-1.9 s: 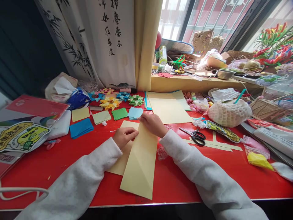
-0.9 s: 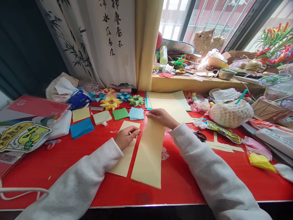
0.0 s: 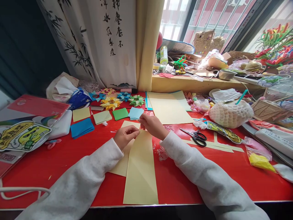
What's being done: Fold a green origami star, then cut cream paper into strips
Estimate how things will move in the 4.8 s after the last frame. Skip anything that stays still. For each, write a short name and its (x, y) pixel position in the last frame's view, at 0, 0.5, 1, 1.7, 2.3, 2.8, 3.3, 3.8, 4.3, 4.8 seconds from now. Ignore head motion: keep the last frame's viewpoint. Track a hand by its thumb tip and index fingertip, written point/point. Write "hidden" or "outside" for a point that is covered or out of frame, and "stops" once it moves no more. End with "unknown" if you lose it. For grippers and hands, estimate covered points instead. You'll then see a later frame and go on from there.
creased cream paper sheet: (141, 165) (142, 165) (140, 159) (146, 147) (155, 137) (154, 157) (147, 170) (144, 171) (131, 167) (135, 158)
left hand: (140, 131)/(139, 134) (139, 130)/(138, 133) (140, 132)/(139, 135) (141, 137)/(138, 139) (143, 146)/(139, 147) (121, 175)/(121, 178) (141, 133)/(141, 133) (138, 131)/(136, 138) (138, 132)/(137, 137) (139, 134)/(137, 139)
right hand: (138, 121)/(140, 124) (137, 126)/(140, 128) (141, 119)/(144, 122) (151, 110)/(154, 115) (164, 102)/(166, 109) (147, 122)/(154, 125) (136, 127)/(138, 130) (136, 127)/(137, 129) (138, 122)/(140, 125) (143, 117)/(145, 121)

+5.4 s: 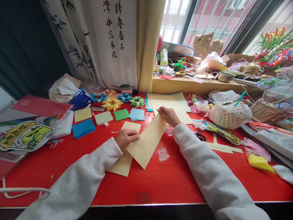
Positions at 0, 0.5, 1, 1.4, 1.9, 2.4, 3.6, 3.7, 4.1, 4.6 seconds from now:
creased cream paper sheet: (147, 141) (153, 136) (155, 137) (150, 152) (146, 145) (145, 142) (153, 152) (151, 150) (151, 150) (130, 125)
left hand: (141, 136)/(139, 141) (140, 138)/(138, 143) (138, 144)/(138, 151) (142, 136)/(139, 149) (140, 131)/(138, 134) (131, 123)/(128, 113) (126, 126)/(127, 126) (125, 122)/(131, 118) (133, 130)/(138, 125) (108, 108)/(116, 103)
right hand: (159, 110)/(159, 114) (164, 108)/(164, 111) (164, 110)/(164, 112) (149, 116)/(151, 120) (148, 112)/(147, 116) (143, 119)/(152, 122) (152, 111)/(164, 117) (151, 110)/(159, 117) (153, 109)/(153, 113) (156, 117)/(156, 133)

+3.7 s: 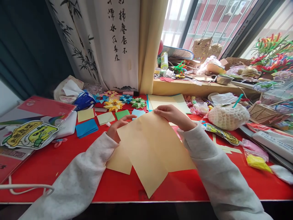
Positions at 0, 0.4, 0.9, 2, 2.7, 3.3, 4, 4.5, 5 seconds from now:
cream paper strip: (119, 159) (119, 159) (119, 159) (119, 159) (119, 159) (119, 159) (119, 159) (119, 159) (119, 148)
creased cream paper sheet: (153, 149) (153, 148) (132, 125) (156, 167) (148, 181) (149, 180) (150, 179) (153, 179) (158, 173)
left hand: (129, 122)/(134, 118) (136, 129)/(141, 125) (112, 108)/(120, 104) (139, 129)/(144, 121) (143, 147)/(146, 145) (147, 147)/(147, 149) (147, 146)/(148, 148) (145, 141)/(146, 143) unknown
right hand: (153, 111)/(161, 118) (155, 109)/(155, 114) (158, 117)/(157, 133) (149, 126)/(139, 115) (148, 147)/(148, 148) (149, 149)/(147, 152) (150, 148)/(148, 151) (151, 149)/(149, 151) (154, 138)/(152, 140)

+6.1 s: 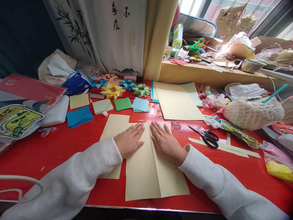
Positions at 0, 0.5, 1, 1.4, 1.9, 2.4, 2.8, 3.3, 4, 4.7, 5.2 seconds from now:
creased cream paper sheet: (153, 159) (155, 161) (156, 161) (152, 151) (154, 154) (154, 154) (151, 149) (152, 149) (152, 150) (150, 143) (151, 144)
left hand: (144, 142)/(145, 128) (145, 143)/(145, 128) (146, 142)/(145, 128) (145, 141)/(144, 126) (146, 142)/(145, 127) (148, 143)/(145, 128) (147, 144)/(143, 127) (147, 144)/(142, 127) (147, 144)/(142, 127) (149, 146)/(145, 129) (149, 146)/(144, 129)

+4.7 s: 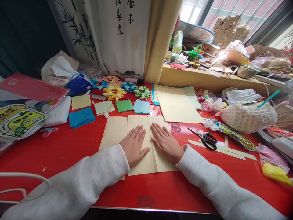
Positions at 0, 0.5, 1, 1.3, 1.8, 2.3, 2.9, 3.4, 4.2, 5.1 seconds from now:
creased cream paper sheet: (151, 145) (152, 146) (150, 141) (150, 141) (149, 141) (148, 141) (136, 131) (136, 131) (135, 131) (142, 150)
cream paper strip: hidden hidden hidden hidden hidden hidden (158, 129) (161, 130) (164, 131) (165, 143)
left hand: (150, 148)/(146, 130) (150, 147)/(146, 131) (151, 152)/(148, 133) (151, 152)/(147, 134) (151, 153)/(146, 134) (149, 154)/(147, 136) (149, 155)/(147, 137) (149, 155)/(146, 137) (148, 155)/(146, 137) (147, 154)/(149, 139)
right hand: (152, 138)/(150, 126) (152, 138)/(150, 126) (152, 145)/(150, 131) (153, 143)/(150, 130) (153, 143)/(150, 130) (150, 157)/(151, 136) (153, 150)/(151, 135) unknown

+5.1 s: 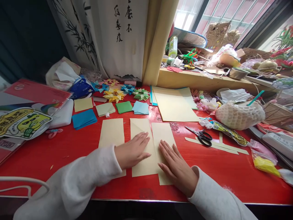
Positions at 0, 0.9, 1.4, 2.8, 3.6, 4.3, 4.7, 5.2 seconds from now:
cream paper strip: (112, 137) (110, 162) (143, 144) (150, 116) (150, 115) (140, 105) (95, 94) (79, 99)
creased cream paper sheet: (142, 147) (133, 165) hidden hidden hidden hidden hidden hidden
cream paper strip: (164, 141) (146, 144) hidden hidden hidden hidden hidden hidden
left hand: (148, 151)/(149, 137) (114, 125)/(111, 128) (141, 120)/(140, 120) (131, 115)/(130, 105) (134, 117)/(133, 114) (124, 108)/(121, 106) (86, 96)/(86, 102) (74, 106)/(72, 107)
right hand: (160, 167)/(159, 145) (158, 169)/(140, 156) (157, 154)/(150, 144) (170, 118)/(170, 115) (170, 120)/(167, 117) (177, 117)/(175, 114) (177, 118)/(173, 116) (174, 119)/(171, 117)

